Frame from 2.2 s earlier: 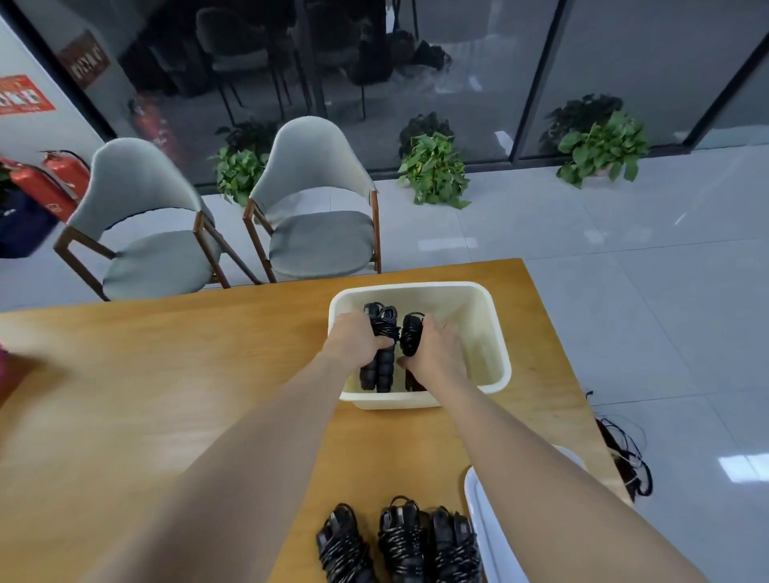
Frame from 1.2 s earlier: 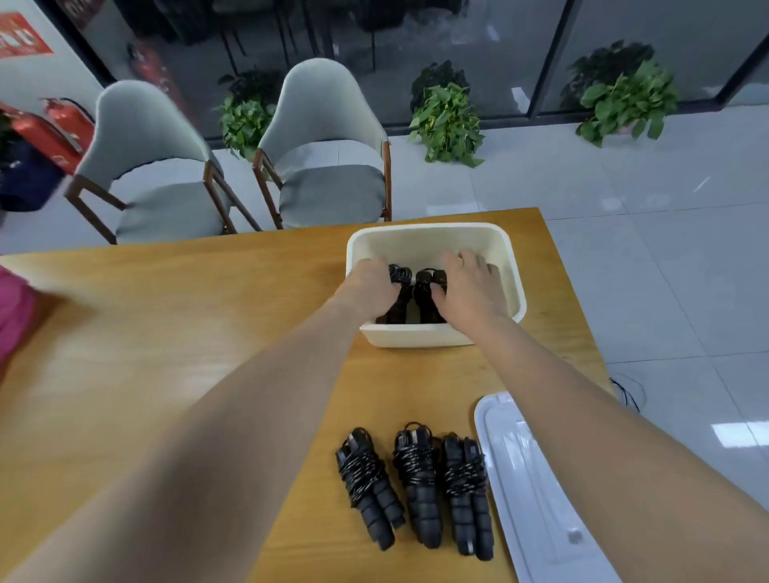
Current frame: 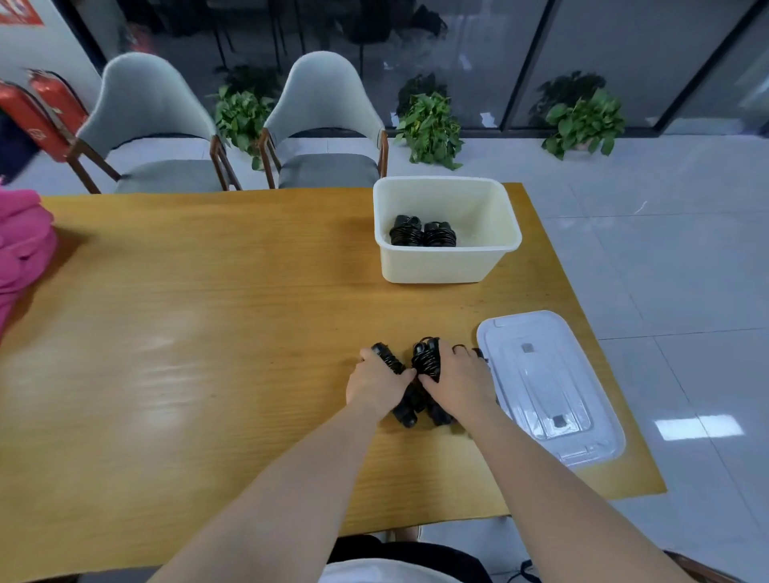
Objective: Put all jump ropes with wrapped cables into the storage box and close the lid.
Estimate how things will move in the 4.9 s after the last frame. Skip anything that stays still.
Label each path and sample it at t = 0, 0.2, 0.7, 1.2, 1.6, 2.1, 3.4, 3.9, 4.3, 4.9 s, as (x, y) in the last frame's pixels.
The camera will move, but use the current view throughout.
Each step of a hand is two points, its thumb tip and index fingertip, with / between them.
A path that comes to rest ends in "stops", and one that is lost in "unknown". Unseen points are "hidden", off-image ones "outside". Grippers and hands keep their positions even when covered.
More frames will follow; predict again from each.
black jump rope with wrapped cable: (394, 382) (396, 383) (379, 313) (411, 204) (413, 213) (411, 230) (405, 223) stops
black jump rope with wrapped cable: (429, 379) (428, 377) (439, 315) (471, 210) (452, 217) (439, 238) (471, 233) stops
black jump rope with wrapped cable: (467, 389) (467, 389) (467, 389) (467, 389) (467, 389) (467, 389) (467, 389) (467, 389) (469, 383) (472, 371)
left hand: (412, 370)/(375, 364) (412, 372)/(375, 360) (406, 311)/(371, 269) (442, 195)/(407, 150) (440, 201)/(411, 175) (432, 215)/(408, 198) (449, 258)/(438, 229) (446, 339)/(433, 314) (457, 380)/(447, 361) (471, 388)/(469, 360)
right hand: (420, 371)/(441, 346) (420, 369)/(441, 340) (430, 309)/(453, 276) (466, 195)/(492, 167) (450, 199)/(472, 176) (438, 221)/(455, 208) (463, 255)/(481, 218) (464, 343)/(486, 311) (462, 394)/(488, 370) (467, 397)/(485, 358)

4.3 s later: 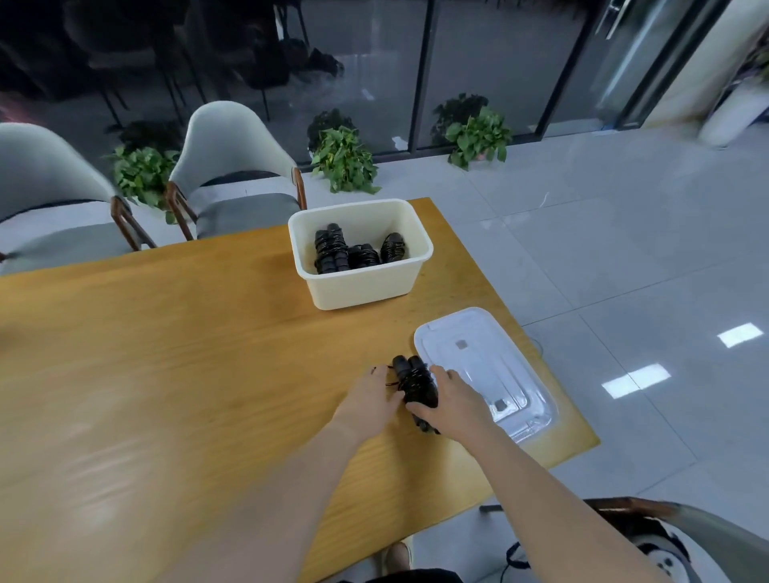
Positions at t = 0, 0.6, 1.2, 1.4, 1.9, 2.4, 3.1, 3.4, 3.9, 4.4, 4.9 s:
black jump rope with wrapped cable: (417, 389) (417, 379) (391, 233) (373, 222) (364, 250) (371, 249) (377, 246) (377, 246) (377, 246) (377, 246) hidden
white plastic lid with gray handle: (483, 374) (483, 374) (483, 374) (483, 374) (483, 374) (483, 374) (483, 374) (483, 377) (474, 381) (472, 332) (404, 251)
left hand: (401, 389)/(389, 373) (416, 393)/(410, 367) (388, 242)/(382, 213) (372, 231)/(374, 203) (365, 253)/(360, 238) (367, 250)/(365, 237) (441, 337)/(439, 311) (439, 345)/(435, 322) (427, 331)/(421, 315) (398, 299)/(407, 277) (312, 238)/(308, 187)
right hand: (408, 401)/(429, 372) (414, 403)/(424, 362) (381, 248)/(398, 205) (362, 237)/(380, 203) (361, 264)/(374, 242) (375, 257)/(379, 234) (511, 359)/(522, 345) (524, 398)/(536, 380) (546, 414)/(536, 417) (552, 342)/(561, 353) (481, 223)/(467, 243)

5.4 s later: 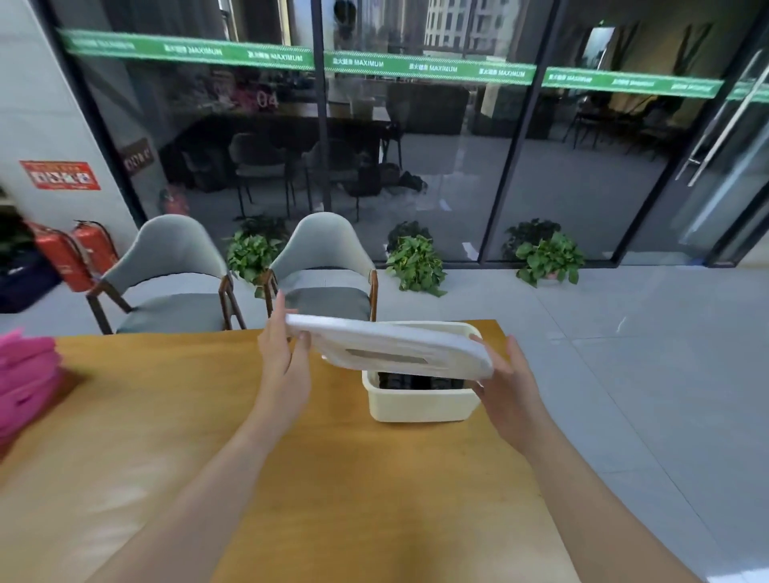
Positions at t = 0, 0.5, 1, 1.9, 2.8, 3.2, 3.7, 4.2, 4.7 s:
white plastic lid with gray handle: (390, 346) (409, 353) (428, 361) (413, 378) (415, 371) (415, 368) (330, 417) (271, 466) (277, 461)
cream plastic storage box: (423, 383) (423, 383) hidden hidden (429, 390) (428, 393) (334, 464) (238, 552) (239, 546)
left hand: (302, 333)/(284, 296) (338, 326)/(327, 307) (385, 317)/(371, 297) (378, 327)/(369, 315) (426, 351)/(407, 327) (425, 355)/(405, 327) (327, 417)/(306, 380) (234, 493)/(212, 436) (234, 492)/(213, 435)
right hand: (505, 331)/(468, 337) (494, 337)/(482, 336) (488, 344)/(506, 333) (480, 353)/(480, 354) (446, 354)/(459, 329) (440, 359)/(456, 332) (348, 416)/(370, 374) (255, 493)/(301, 424) (260, 491)/(292, 429)

